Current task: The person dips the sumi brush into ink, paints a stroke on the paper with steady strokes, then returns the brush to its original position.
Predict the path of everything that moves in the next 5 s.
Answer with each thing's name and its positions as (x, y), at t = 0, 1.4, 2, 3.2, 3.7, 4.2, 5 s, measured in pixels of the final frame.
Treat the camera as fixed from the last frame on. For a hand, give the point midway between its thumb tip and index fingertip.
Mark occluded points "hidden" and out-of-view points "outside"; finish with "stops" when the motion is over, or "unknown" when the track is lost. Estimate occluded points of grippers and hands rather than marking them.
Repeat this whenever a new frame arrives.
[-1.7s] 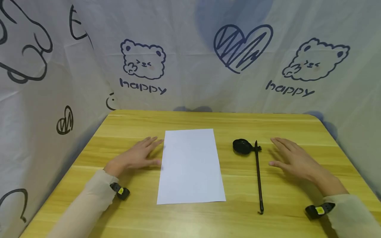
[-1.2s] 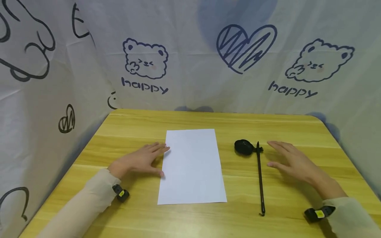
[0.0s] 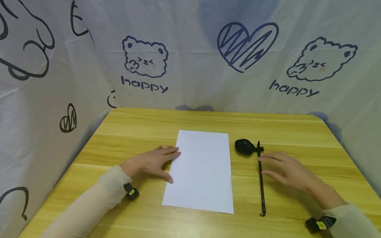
black sumi brush: (261, 177) (260, 178) (260, 178) (259, 169) (259, 158) (265, 138) (275, 123)
right hand: (256, 163) (252, 178) (254, 176) (255, 166) (253, 155) (258, 139) (266, 123)

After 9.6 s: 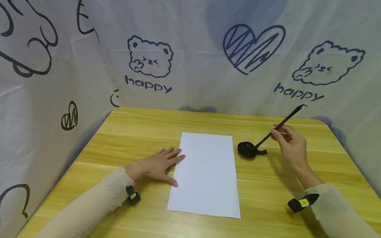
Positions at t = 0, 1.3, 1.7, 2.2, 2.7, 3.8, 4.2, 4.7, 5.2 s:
black sumi brush: (276, 129) (279, 132) (283, 132) (288, 133) (290, 133) (289, 133) (292, 132) (293, 131) (290, 133)
right hand: (267, 129) (269, 132) (273, 131) (278, 131) (280, 132) (279, 132) (281, 132) (283, 129) (279, 133)

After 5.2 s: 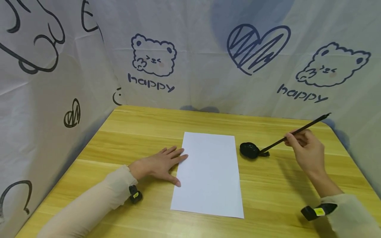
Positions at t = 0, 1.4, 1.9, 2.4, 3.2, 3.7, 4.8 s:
black sumi brush: (292, 134) (296, 135) (299, 133) (294, 127) (272, 125) (252, 125) (208, 129)
right hand: (281, 134) (285, 133) (288, 132) (283, 126) (264, 124) (245, 124) (204, 128)

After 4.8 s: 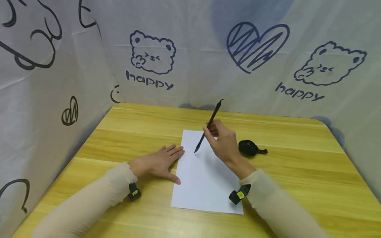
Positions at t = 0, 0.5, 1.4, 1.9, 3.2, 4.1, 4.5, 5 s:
black sumi brush: (208, 127) (206, 133) (206, 137) (206, 139) (208, 140) stops
right hand: (203, 126) (201, 131) (201, 136) (201, 139) (203, 141) stops

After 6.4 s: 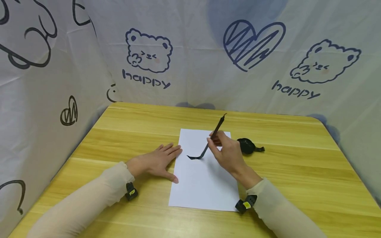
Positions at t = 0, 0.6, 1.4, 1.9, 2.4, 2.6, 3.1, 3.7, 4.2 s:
black sumi brush: (213, 137) (216, 136) (222, 136) (226, 136) (230, 136) (230, 136) (235, 137) (239, 137) (241, 138)
right hand: (207, 137) (210, 136) (216, 136) (220, 136) (223, 136) (224, 136) (229, 136) (232, 136) (234, 137)

